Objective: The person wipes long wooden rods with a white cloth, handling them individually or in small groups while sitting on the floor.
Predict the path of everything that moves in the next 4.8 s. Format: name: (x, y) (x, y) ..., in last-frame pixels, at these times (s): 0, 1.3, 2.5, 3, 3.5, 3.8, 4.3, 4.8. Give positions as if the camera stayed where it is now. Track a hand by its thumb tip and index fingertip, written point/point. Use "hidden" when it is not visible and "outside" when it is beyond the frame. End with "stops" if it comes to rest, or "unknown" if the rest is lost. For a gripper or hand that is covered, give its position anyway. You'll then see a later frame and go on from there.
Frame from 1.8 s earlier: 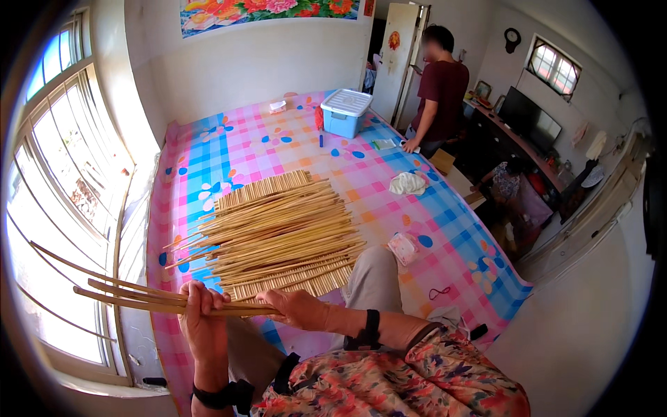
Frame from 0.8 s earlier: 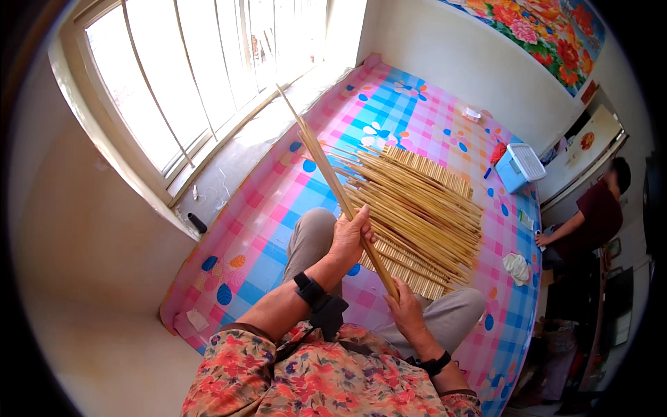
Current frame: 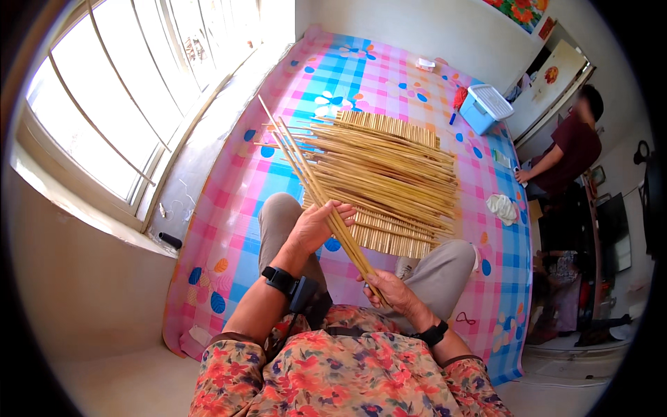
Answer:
small bundle of long wooden rods: (323, 203) (338, 169) (256, 141) (255, 143) (244, 141) (251, 139) (264, 133) (265, 133)
white wiping cloth: (475, 344) (475, 344) (446, 350) (460, 335) (443, 302) (449, 300) stops
scissors: hidden hidden (417, 258) (417, 258) (417, 258) (417, 258) (422, 277) (422, 284)
left hand: (331, 202)/(341, 203) (354, 222)/(360, 226) (270, 184)/(273, 189) (273, 182)/(277, 185) (261, 183)/(266, 185) (265, 186)/(267, 190) (279, 192)/(284, 194) (278, 187)/(282, 190)
right hand: (371, 275)/(360, 280) (360, 257)/(362, 242) (440, 336)/(440, 337) (472, 338)/(470, 336) (420, 290)/(421, 287) (416, 271)/(416, 270) (418, 282)/(417, 286) (417, 290)/(416, 292)

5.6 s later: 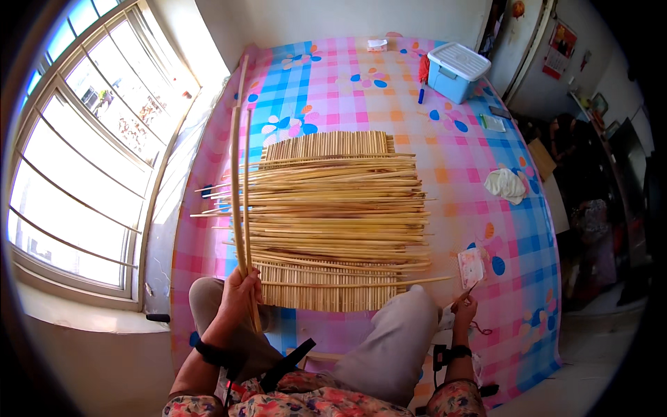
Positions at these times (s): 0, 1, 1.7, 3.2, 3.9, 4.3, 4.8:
small bundle of long wooden rods: (241, 214) (319, 211) (301, 231) stops
scissors: (465, 295) (316, 300) (282, 297) (162, 296) (154, 305) (154, 305) hidden
left hand: (254, 272)/(256, 276) (324, 260)/(318, 259) (289, 278)/(304, 273) (175, 291)/(170, 302) (169, 285)/(170, 281) (114, 237)/(119, 228) (153, 202)/(158, 196)
right hand: (460, 296)/(466, 294) (336, 301)/(342, 277) (306, 288)/(312, 268) (362, 336)/(366, 324) (325, 322)/(324, 313) (206, 348)/(203, 330) (174, 400)/(188, 408)

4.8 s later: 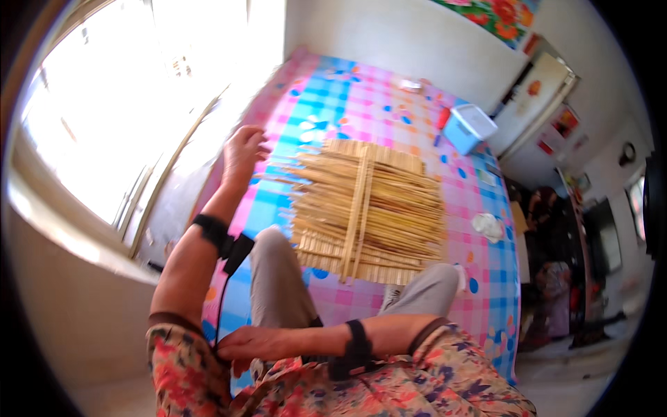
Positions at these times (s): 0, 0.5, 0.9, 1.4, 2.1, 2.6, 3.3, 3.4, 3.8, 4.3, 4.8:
left hand: (258, 135)/(262, 132) (316, 141)/(319, 142) (332, 140)/(333, 142) (356, 153)/(355, 154) (377, 125)/(374, 127) (386, 116)/(382, 118) (378, 108)/(374, 110) (373, 112)/(369, 113) (343, 175)/(342, 176) (336, 253)/(332, 245) (350, 244)/(333, 220)
right hand: (220, 350)/(226, 364) (219, 317)/(214, 338) (234, 347)/(235, 362) (236, 353)/(235, 361) (218, 341)/(212, 346) (234, 315)/(236, 325) (261, 274)/(251, 296) (257, 286)/(249, 305) (318, 306)/(311, 305) (399, 255)/(393, 254) (476, 300)/(472, 296)

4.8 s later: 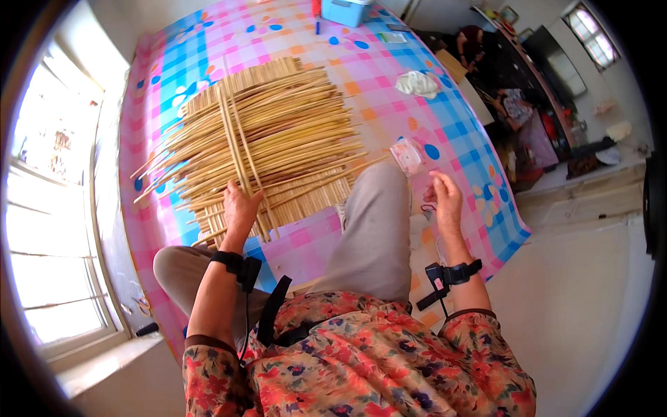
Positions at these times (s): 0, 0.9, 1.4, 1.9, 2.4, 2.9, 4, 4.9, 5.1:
small bundle of long wooden rods: (241, 158) (253, 148) (259, 141) (234, 131) (226, 128) (319, 144) (303, 130) (321, 191) (337, 188)
white wiping cloth: hidden (398, 224) (402, 225) (411, 215) (492, 195) (334, 236) (310, 220) (312, 206) (317, 208)
left hand: (260, 193)/(232, 181) (252, 197)/(233, 185) (247, 201)/(241, 191) (233, 195)/(232, 192) (233, 199)/(236, 195) (317, 220)/(321, 203) (277, 221)/(273, 207) (307, 247)/(306, 259) (304, 246)/(303, 259)
right hand: (434, 182)/(427, 178) (373, 239)/(374, 240) (374, 249)/(379, 248) (434, 207)/(430, 208) (533, 162)/(504, 139) (349, 168)/(329, 161) (315, 209)/(303, 198) (336, 163)/(324, 167) (340, 166)/(328, 169)

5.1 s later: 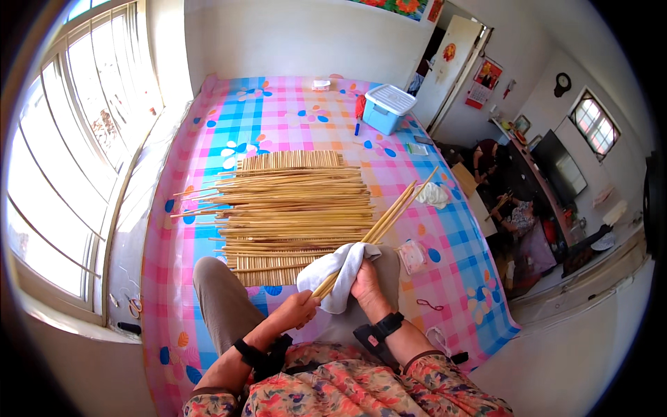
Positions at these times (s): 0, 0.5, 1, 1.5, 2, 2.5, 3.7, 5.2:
small bundle of long wooden rods: (360, 255) (328, 280) (320, 286) (293, 267) (295, 208) (353, 217) (296, 237) (280, 298)
white wiping cloth: (336, 273) (343, 266) (374, 246) (383, 241) (341, 264) (302, 280) (415, 233) (361, 277)
left hand: (318, 301)/(314, 311) (268, 330)/(262, 336) (262, 330)/(255, 338) (224, 340)/(227, 347) (274, 291)/(271, 289) (307, 298)/(306, 291) (231, 339)/(227, 336) (271, 303)/(268, 289)
right hand: (360, 246)/(349, 247) (373, 242)/(362, 240) (406, 219)/(395, 217) (421, 221)/(409, 215) (359, 247)/(345, 244) (318, 253)/(316, 248) (461, 219)/(448, 212) (335, 291)/(336, 287)

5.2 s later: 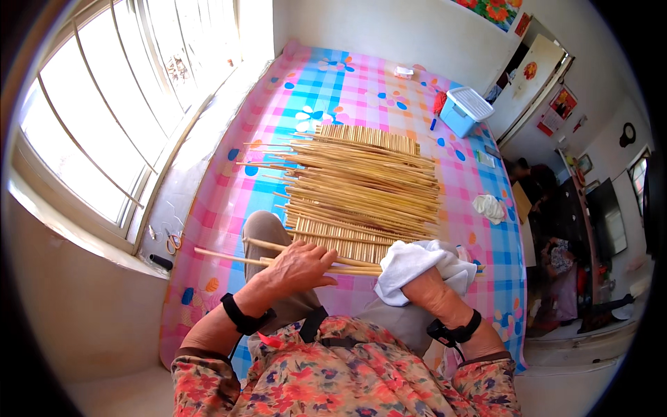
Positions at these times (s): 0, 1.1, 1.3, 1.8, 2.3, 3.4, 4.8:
small bundle of long wooden rods: (339, 267) (288, 224) (317, 180) (404, 219) (330, 274) (388, 241) (389, 236)
white wiping cloth: (422, 266) (448, 247) (429, 235) (365, 251) (426, 219) (388, 236) (363, 238)
left hand: (328, 270)/(330, 255) (255, 243)/(248, 240) (297, 223)/(291, 224) (385, 250)/(392, 247) (303, 296)/(298, 293) (326, 279)/(329, 289) (343, 282)/(338, 289)
right hand: (393, 272)/(395, 270) (461, 237)/(459, 232) (436, 229)/(433, 225) (397, 222)/(391, 218) (471, 200)/(464, 194) (420, 219)/(406, 213) (402, 223)/(395, 221)

